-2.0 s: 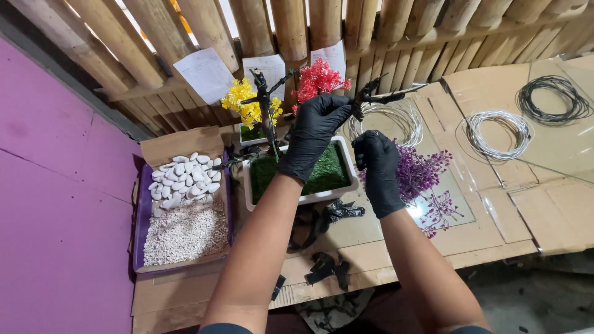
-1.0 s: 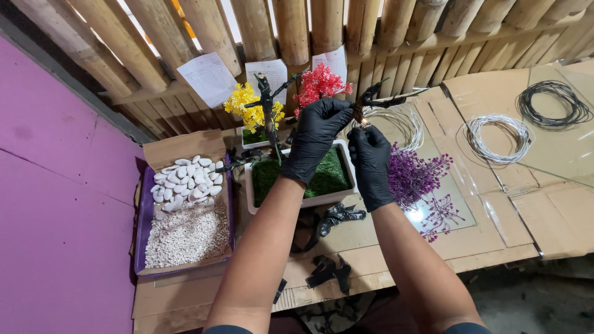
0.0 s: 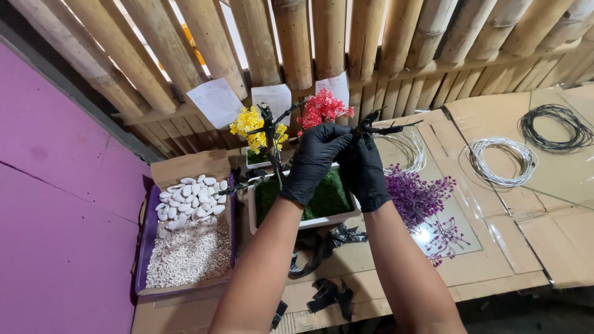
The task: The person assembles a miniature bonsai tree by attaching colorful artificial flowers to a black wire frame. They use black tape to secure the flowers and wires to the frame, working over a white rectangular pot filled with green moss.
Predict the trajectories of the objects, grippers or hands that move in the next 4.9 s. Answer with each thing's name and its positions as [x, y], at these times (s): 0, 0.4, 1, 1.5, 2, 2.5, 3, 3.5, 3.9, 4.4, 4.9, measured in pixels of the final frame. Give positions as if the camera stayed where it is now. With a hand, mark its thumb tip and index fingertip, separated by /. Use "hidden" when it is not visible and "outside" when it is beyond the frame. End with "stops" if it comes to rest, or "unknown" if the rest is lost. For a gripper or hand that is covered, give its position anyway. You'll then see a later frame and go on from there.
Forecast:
blue lighter: [374, 174] [377, 190] [380, 212] [371, 247] [373, 253] stops
narrow black tape strip: [316, 260] [316, 260] [316, 260] [316, 260] [316, 260] [308, 257] [309, 258] [310, 238] [316, 221] [294, 211] [300, 221]
crumpled black plastic piece: [346, 236] [346, 236] [346, 236] [346, 236] [334, 243] [329, 252] [331, 261] stops
left hand: [354, 133]/[353, 129] [353, 135]/[352, 130] [366, 156]/[338, 118] [283, 279]/[271, 248] [314, 281]/[304, 260] [288, 265]/[281, 264] [300, 282]/[278, 254] [294, 257]/[288, 236] [307, 226]/[309, 222] [262, 208]/[265, 204] [246, 217]/[242, 210]
right hand: [351, 132]/[353, 125] [353, 140]/[356, 130] [377, 222]/[381, 214] [369, 247]/[374, 236] [338, 266]/[333, 243] [350, 251]/[349, 239] [314, 271]/[313, 249] [318, 241]/[317, 235] [317, 231]/[320, 224] [327, 236]/[323, 227] [347, 227]/[346, 217]

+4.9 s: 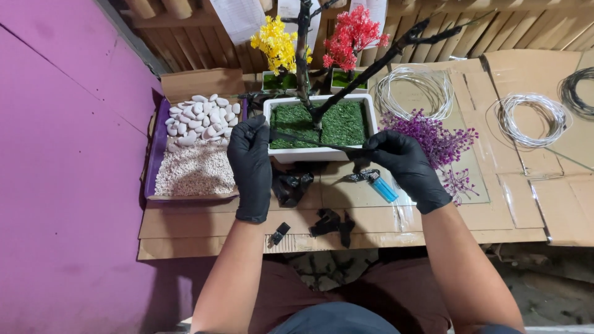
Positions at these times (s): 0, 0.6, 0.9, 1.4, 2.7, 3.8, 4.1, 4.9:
long black tape strip: [325, 223] [329, 218] [320, 200] [322, 181] [389, 147] [393, 98] [396, 78] [393, 86]
narrow black tape strip: [317, 144] [334, 188] stops
small black tape scrap: [279, 233] [279, 235] [293, 227] [317, 212] stops
left hand: [267, 123]/[263, 115] [330, 229]/[326, 217] [324, 198]/[319, 198] [303, 172]/[304, 168] [391, 135]/[395, 141] [387, 69]/[386, 56] [385, 51]/[388, 40] [393, 47]/[395, 41]
right hand: [366, 154]/[366, 144] [355, 179]/[362, 156] [371, 177]/[374, 159] [345, 176]/[344, 179] [397, 125]/[398, 119] [389, 102]/[391, 94] [394, 79]/[399, 69] [398, 93]/[402, 84]

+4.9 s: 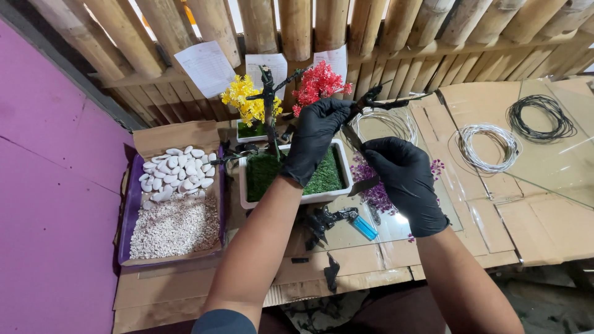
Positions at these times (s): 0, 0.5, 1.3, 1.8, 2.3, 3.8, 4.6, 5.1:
long black tape strip: [356, 142] [364, 146] [365, 146] [359, 126] [360, 127] [366, 127] [381, 123] [387, 109]
left hand: [353, 106]/[353, 100] [352, 110]/[351, 106] [333, 109]/[335, 99] [343, 111]/[342, 102] [344, 97]/[343, 95] [351, 113]/[350, 105] stops
right hand: [361, 152]/[363, 143] [371, 151]/[374, 143] [372, 150]/[376, 144] [364, 129]/[368, 125] [361, 135]/[365, 125] [369, 133]/[374, 128] [398, 127]/[402, 123] [386, 88]/[389, 84]

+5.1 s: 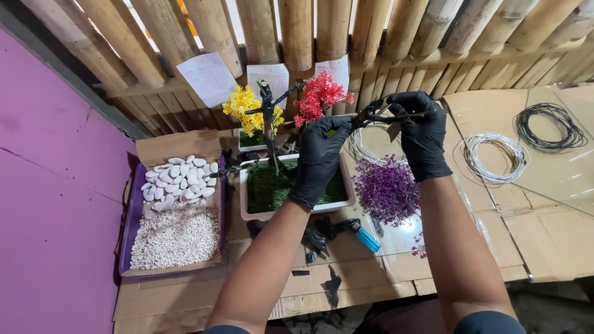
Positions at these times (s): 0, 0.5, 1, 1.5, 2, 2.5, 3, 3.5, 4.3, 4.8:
long black tape strip: [388, 121] [357, 106] [348, 108] [337, 110] [343, 111] [333, 112] [324, 112] [316, 112] [363, 134] [384, 134]
left hand: [354, 123]/[353, 116] [353, 123]/[353, 116] [360, 118]/[359, 119] [361, 109]/[358, 107] [355, 122]/[354, 115] [350, 122]/[354, 109] [353, 123]/[357, 115] [337, 127]/[340, 125] [356, 117]/[360, 114] [367, 124]/[363, 117]
right hand: [387, 100]/[390, 95] [348, 89]/[350, 84] [332, 91]/[335, 89] [321, 106]/[323, 104] [424, 64]/[420, 55] [346, 89]/[352, 91] [347, 105]/[352, 113] [345, 124]/[342, 138] [371, 153]/[372, 141] [397, 114]/[393, 97]

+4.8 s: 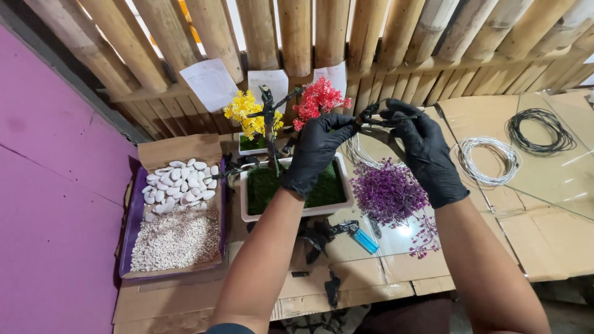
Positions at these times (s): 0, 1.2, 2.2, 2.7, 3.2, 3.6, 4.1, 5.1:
long black tape strip: [379, 135] [375, 120] [345, 80] [330, 99] [367, 138] [359, 142] [379, 124] [352, 86]
left hand: [362, 126]/[358, 120] [357, 121]/[355, 117] [362, 94]/[355, 93] [364, 114]/[356, 110] [371, 152]/[369, 143] [369, 167]/[363, 162] [354, 109]/[357, 107] [367, 88]/[361, 92]
right hand: [390, 115]/[386, 100] [384, 112]/[385, 105] [362, 75]/[369, 48] [403, 119]/[409, 102] [373, 130]/[368, 131] [360, 138]/[365, 133] [388, 124]/[391, 122] [357, 81]/[352, 69]

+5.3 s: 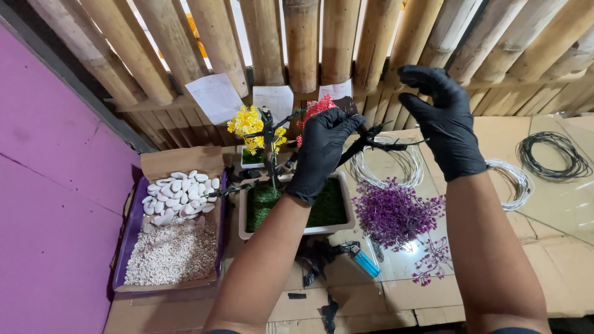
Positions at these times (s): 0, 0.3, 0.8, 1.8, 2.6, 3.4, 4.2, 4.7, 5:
long black tape strip: [344, 106] [360, 142] [378, 159] [370, 155] [375, 134] [368, 146] [373, 154] [377, 152] [379, 154]
left hand: [364, 112]/[358, 116] [361, 133]/[355, 132] [372, 160]/[370, 158] [360, 145]/[365, 136] [365, 127]/[365, 130] [367, 129]/[359, 126] [364, 131]/[361, 134] [368, 145]/[363, 132] [370, 145]/[364, 133]
right hand: [395, 94]/[402, 68] [423, 144]/[426, 128] [383, 161]/[382, 150] [372, 158]/[376, 156] [380, 114]/[379, 117] [364, 156]/[368, 129] [374, 164]/[380, 161] [384, 153]/[387, 150] [385, 154]/[388, 150]

